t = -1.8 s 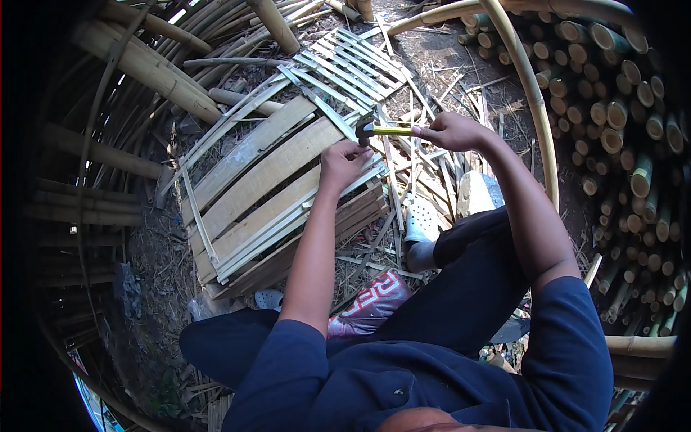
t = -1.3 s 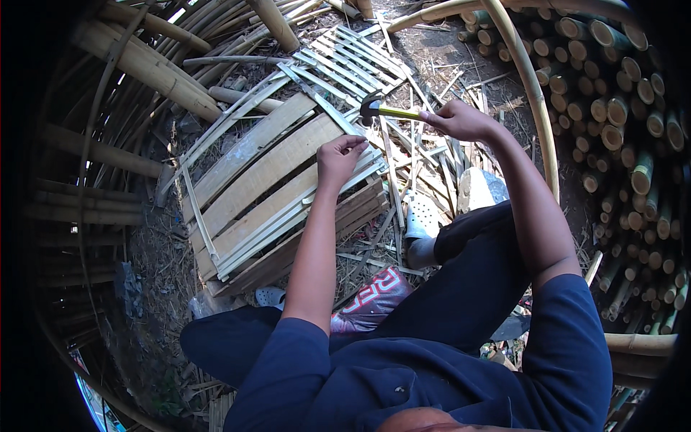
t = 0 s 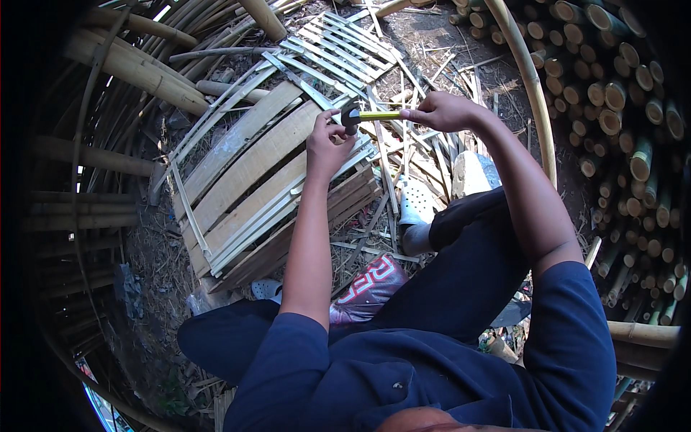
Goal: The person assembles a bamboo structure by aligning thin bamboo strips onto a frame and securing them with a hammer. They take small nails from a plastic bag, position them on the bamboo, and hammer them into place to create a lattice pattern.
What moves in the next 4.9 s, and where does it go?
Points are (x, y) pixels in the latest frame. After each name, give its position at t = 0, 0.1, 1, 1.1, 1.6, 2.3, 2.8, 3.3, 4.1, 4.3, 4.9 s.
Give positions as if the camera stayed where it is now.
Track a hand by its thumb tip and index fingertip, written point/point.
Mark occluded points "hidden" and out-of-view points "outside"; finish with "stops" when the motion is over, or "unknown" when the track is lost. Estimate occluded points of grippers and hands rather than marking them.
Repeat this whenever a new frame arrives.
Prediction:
claw hammer with yellow and black handle: (380, 116) (379, 116) (380, 108) (383, 114) (379, 105) (386, 111) (380, 100) (384, 114) (385, 97) (387, 111) (387, 112)
left hand: (355, 136)/(337, 114) (355, 137)/(338, 115) (356, 135)/(338, 115) (357, 136)/(340, 116) (356, 135)/(341, 118) (358, 136)/(342, 118) (355, 137)/(347, 131) (358, 138)/(342, 120) (357, 136)/(342, 117) (356, 138)/(344, 123) (358, 138)/(343, 117)

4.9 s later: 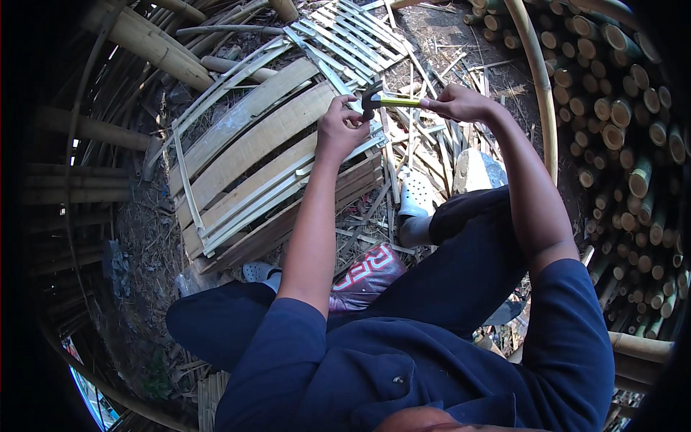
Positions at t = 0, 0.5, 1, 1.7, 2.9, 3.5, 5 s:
claw hammer with yellow and black handle: (401, 102) (404, 89) (399, 99) (405, 71) (403, 117) (398, 113) (398, 120)
left hand: (368, 124)/(355, 101) (369, 122)/(355, 100) (368, 124)/(353, 102) (363, 125)/(356, 108) (302, 134)/(293, 121) (285, 130)/(283, 116) (290, 157)/(290, 169)
right hand: (420, 104)/(451, 120) (422, 98)/(454, 116) (418, 101)/(448, 120) (420, 79)/(443, 103) (415, 140)/(425, 152) (412, 135)/(423, 151) (414, 146)/(424, 159)

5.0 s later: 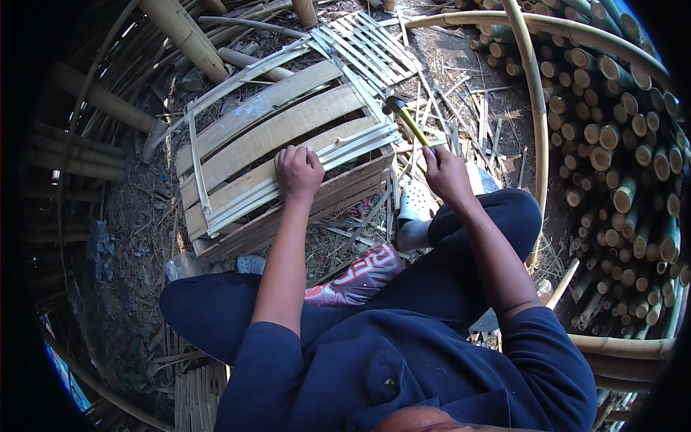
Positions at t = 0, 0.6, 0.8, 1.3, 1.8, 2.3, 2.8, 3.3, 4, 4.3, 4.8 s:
claw hammer with yellow and black handle: (412, 126) (412, 127) (409, 128) (411, 130) (411, 129) (410, 129) (412, 127) (414, 110) (427, 106) (429, 98) (417, 105)
left hand: (308, 149)/(307, 160) (307, 148)/(307, 160) (300, 141)/(301, 153) (303, 143)/(294, 134) (297, 146)/(292, 128) (295, 143)/(282, 126) (295, 142)/(283, 125) (293, 143)/(280, 124) (298, 141)/(283, 123) (295, 137)/(283, 125) (294, 143)/(283, 128)
right hand: (425, 150)/(432, 163) (425, 152)/(432, 166) (423, 150)/(430, 164) (424, 150)/(433, 164) (424, 152)/(432, 163) (423, 151)/(430, 162) (425, 151)/(432, 164) (414, 138)/(422, 154) (399, 128)/(412, 124) (398, 119)/(415, 117) (393, 132)/(404, 129)

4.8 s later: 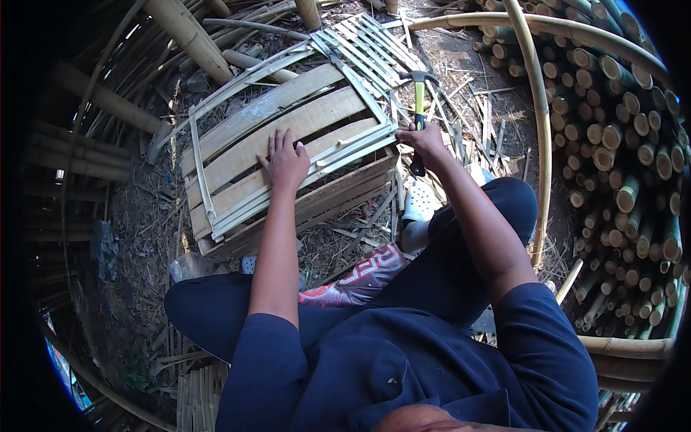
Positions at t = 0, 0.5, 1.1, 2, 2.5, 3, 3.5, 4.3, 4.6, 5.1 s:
claw hammer with yellow and black handle: (419, 106) (409, 127) (414, 126) (413, 132) (411, 127) (411, 131) (412, 132) (422, 131) (416, 133) (413, 133)
right hand: (396, 133)/(407, 130) (420, 149)/(432, 163) (427, 153)/(437, 164) (424, 157)/(434, 166) (423, 152)/(431, 160) (422, 159)/(433, 166) stops

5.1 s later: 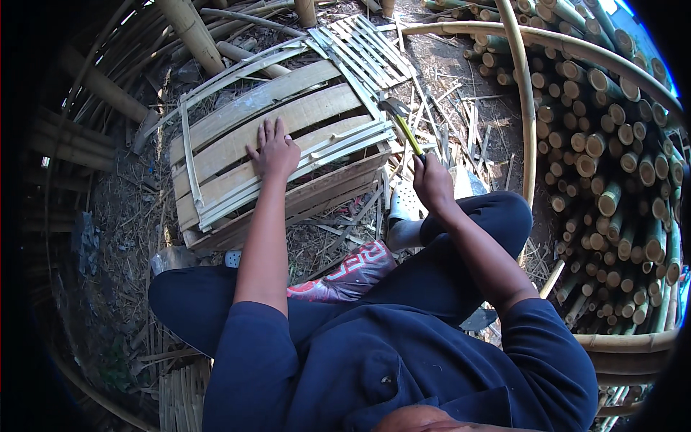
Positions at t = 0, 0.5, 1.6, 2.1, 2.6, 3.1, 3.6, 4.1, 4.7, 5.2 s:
claw hammer with yellow and black handle: (408, 132) (410, 136) (416, 106) (406, 103) (403, 128) (411, 130) (409, 134) (408, 137) (406, 140) (402, 142)
right hand: (415, 160)/(424, 163) (416, 162)/(423, 166) (394, 123)/(401, 135) (384, 133)/(394, 133) (412, 149)/(422, 163) (417, 157)/(429, 164) (417, 158)/(427, 166) (412, 160)/(425, 165) stops

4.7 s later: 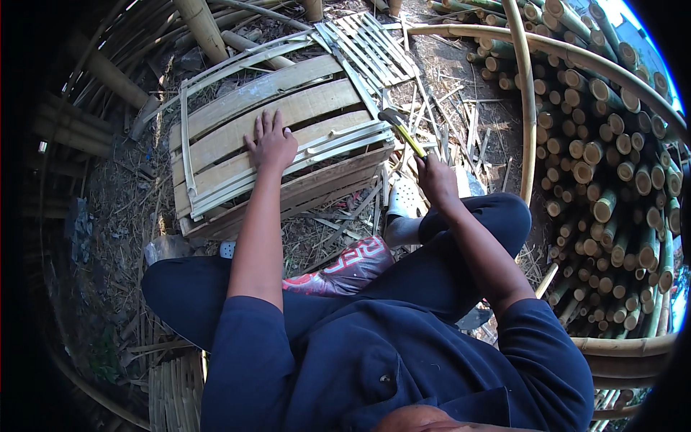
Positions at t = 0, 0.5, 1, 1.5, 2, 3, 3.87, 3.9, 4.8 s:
claw hammer with yellow and black handle: (408, 137) (404, 139) (405, 140) (410, 137) (407, 137) (423, 103) (380, 99) (378, 99) (347, 91)
right hand: (416, 160)/(426, 163) (415, 160)/(425, 164) (412, 162)/(423, 167) (416, 158)/(425, 166) (414, 159)/(425, 167) (419, 120)/(418, 137) (369, 132)/(382, 135) (368, 132)/(381, 135) (361, 119)/(364, 120)

